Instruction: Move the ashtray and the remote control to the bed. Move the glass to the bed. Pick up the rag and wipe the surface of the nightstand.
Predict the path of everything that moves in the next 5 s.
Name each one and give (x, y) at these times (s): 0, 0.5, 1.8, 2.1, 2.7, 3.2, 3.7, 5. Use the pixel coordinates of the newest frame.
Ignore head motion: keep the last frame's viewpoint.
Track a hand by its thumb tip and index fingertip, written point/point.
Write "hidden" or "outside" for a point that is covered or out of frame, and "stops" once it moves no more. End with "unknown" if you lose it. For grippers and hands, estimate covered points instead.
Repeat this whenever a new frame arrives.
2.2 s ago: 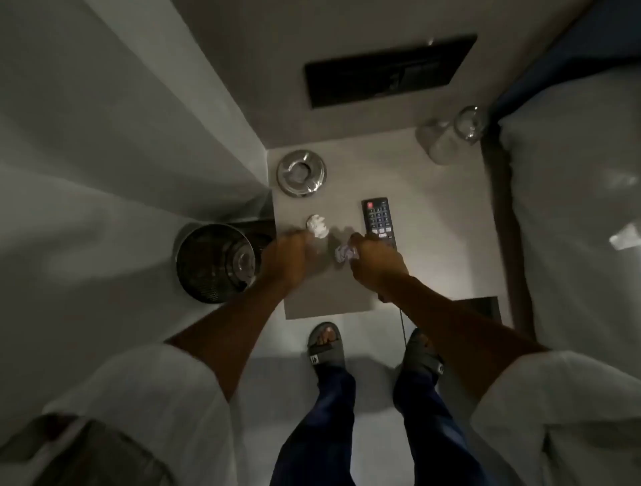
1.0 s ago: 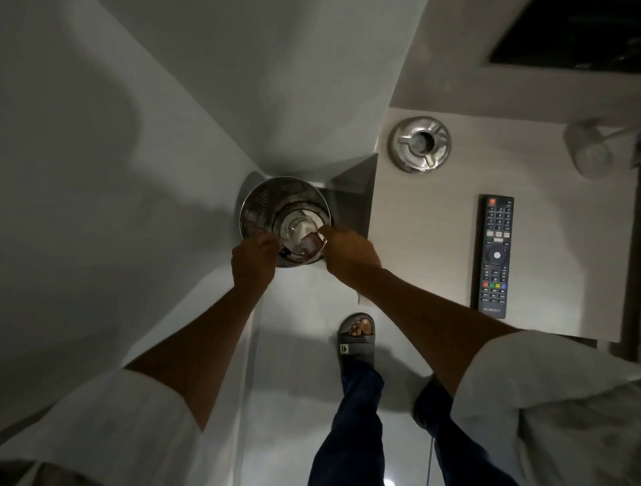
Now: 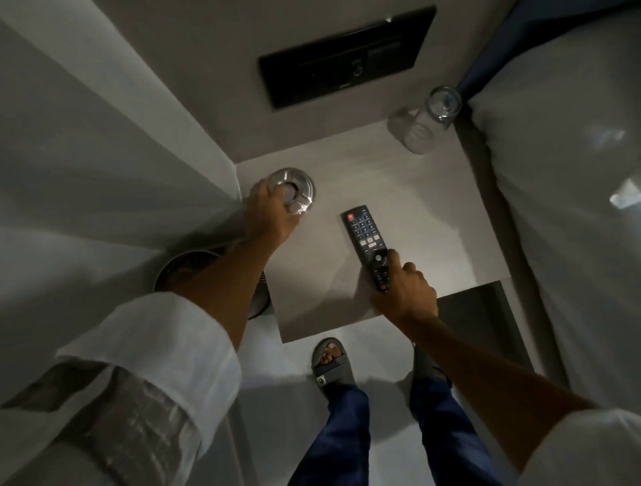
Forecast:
round steel ashtray: (290, 191) (365, 251) outside outside stops
black remote control: (377, 256) (444, 266) outside outside outside outside outside hidden
clear drinking glass: (432, 120) (432, 120) (432, 120) (432, 120) (433, 153) (631, 221) outside hidden
left hand: (296, 219)/(284, 192) (386, 280)/(362, 252) outside (491, 201)/(511, 147) (453, 159)/(457, 135) outside/(628, 186) outside outside
right hand: (371, 295)/(388, 255) (446, 319)/(465, 271) outside (586, 217)/(581, 182) (521, 227)/(512, 200) outside outside outside

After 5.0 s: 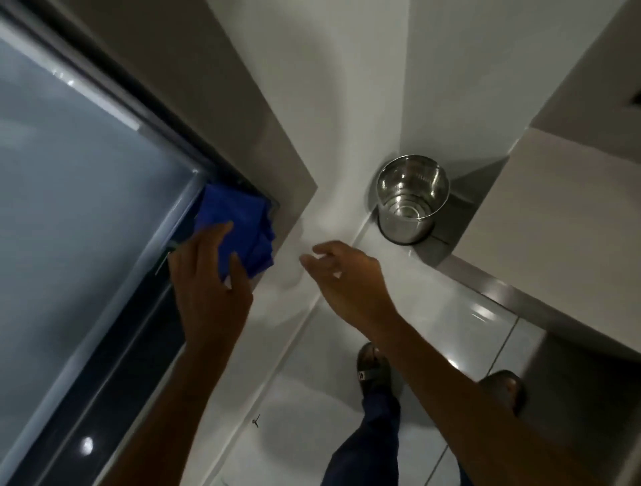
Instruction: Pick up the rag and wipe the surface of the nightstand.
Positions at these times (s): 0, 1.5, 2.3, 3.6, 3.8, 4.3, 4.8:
folded blue rag: (235, 228) outside (636, 310) outside outside outside (584, 165)
left hand: (236, 260)/(224, 231) (586, 320)/(598, 288) (496, 255)/(500, 231) (495, 260)/(498, 233) (493, 259)/(497, 233) (496, 261)/(497, 235) (498, 260)/(500, 234)
right hand: (302, 253)/(312, 246) outside (585, 308)/(614, 297) outside outside outside (553, 171)/(563, 154)

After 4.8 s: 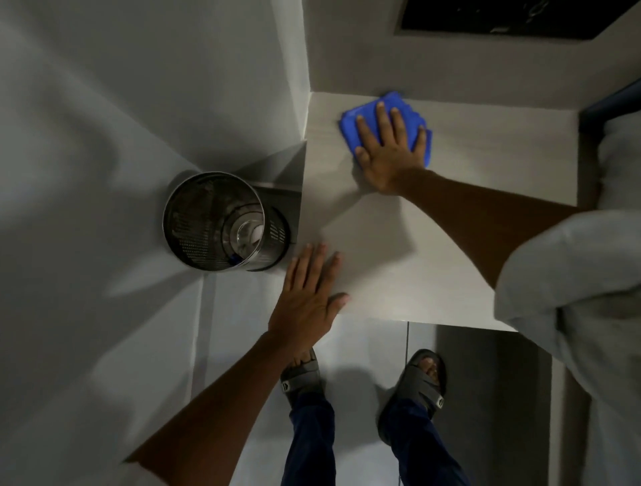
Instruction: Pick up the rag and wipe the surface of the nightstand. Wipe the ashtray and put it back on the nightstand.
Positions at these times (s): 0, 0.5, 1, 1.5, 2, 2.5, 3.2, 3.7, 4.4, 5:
round steel ashtray: outside outside outside outside outside outside outside outside (497, 343) (345, 164)
folded blue rag: (387, 130) (339, 259) (526, 300) (423, 320) (478, 354) outside outside outside (581, 316) (483, 282)
left hand: (345, 293)/(335, 254) (287, 325)/(285, 286) (342, 337)/(330, 292) (417, 322)/(399, 294) (468, 353)/(465, 339) outside outside outside (515, 366)/(510, 309) (335, 182)/(328, 144)
right hand: (359, 148)/(362, 118) (318, 291)/(317, 259) (497, 301)/(516, 275) (460, 314)/(454, 291) (497, 366)/(483, 351) outside outside outside (554, 361)/(569, 286) (502, 326)/(512, 245)

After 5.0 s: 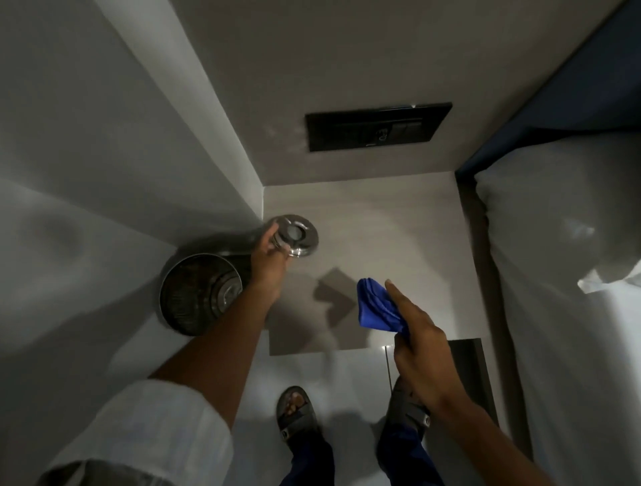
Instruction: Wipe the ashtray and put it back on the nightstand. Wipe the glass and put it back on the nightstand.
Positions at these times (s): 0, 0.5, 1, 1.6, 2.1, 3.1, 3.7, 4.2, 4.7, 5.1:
round steel ashtray: (294, 235) (300, 208) stops
clear drinking glass: outside outside outside outside (552, 335) (363, 294) (369, 297) (363, 277) (358, 259) (424, 198)
folded blue rag: (381, 307) (412, 324) (601, 367) outside outside (414, 277) (421, 267) (389, 298) (422, 290) (543, 272)
left hand: (288, 251)/(280, 225) (300, 244)/(289, 225) (570, 361)/(573, 326) outside outside/(613, 318) (390, 298)/(364, 278) (392, 307)/(382, 294) (348, 276)/(367, 273) (373, 249)/(397, 259) (447, 221)/(419, 196)
right hand: (401, 333)/(389, 281) (426, 353)/(419, 305) (598, 364)/(609, 357) outside outside (419, 317)/(422, 266) (424, 282)/(419, 249) (409, 351)/(383, 300) (442, 336)/(434, 281) (548, 295)/(557, 251)

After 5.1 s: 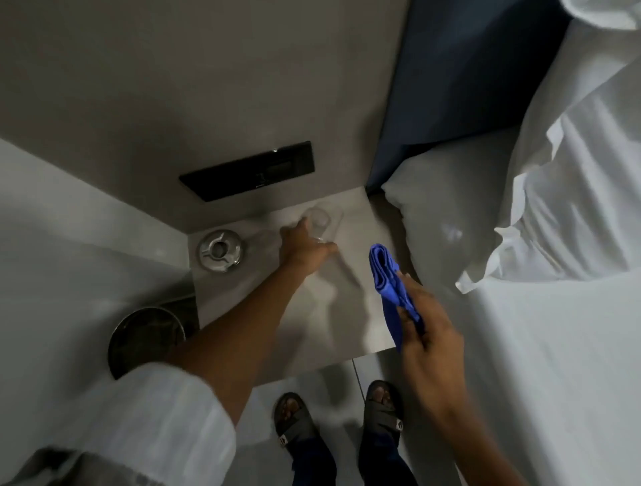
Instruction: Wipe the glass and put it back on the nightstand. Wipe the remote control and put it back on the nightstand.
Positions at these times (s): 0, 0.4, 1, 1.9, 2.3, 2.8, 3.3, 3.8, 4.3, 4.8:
black remote control: outside outside outside outside (476, 398) (277, 340) (246, 376) (246, 361) (281, 318) (293, 311)
clear drinking glass: (322, 223) (341, 206) (334, 208) stops
folded blue rag: (393, 293) (438, 298) (535, 349) outside (503, 306) (289, 424) (314, 353) (244, 363) (338, 393) (390, 384)
left hand: (338, 245)/(316, 224) (334, 216)/(337, 183) (482, 327)/(487, 312) outside (465, 391)/(477, 377) (262, 355)/(289, 336) (259, 395)/(242, 344) (237, 361)/(256, 335) (295, 326)/(282, 318) (309, 320)/(275, 310)
right hand: (403, 313)/(397, 272) (446, 317)/(441, 280) (540, 362)/(559, 337) outside (510, 355)/(505, 296) (329, 479)/(279, 421) (329, 377)/(308, 335) (269, 404)/(240, 362) (347, 383)/(333, 376) (395, 376)/(384, 371)

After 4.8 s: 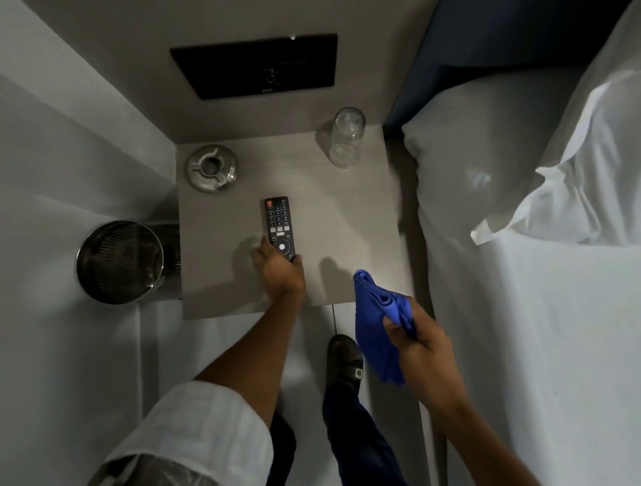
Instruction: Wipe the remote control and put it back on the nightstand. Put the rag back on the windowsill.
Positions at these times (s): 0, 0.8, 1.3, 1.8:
black remote control: (283, 246) (274, 260) stops
folded blue rag: (382, 323) outside outside outside
left hand: (300, 258)/(264, 241) outside outside outside
right hand: (388, 316)/(379, 308) outside outside outside

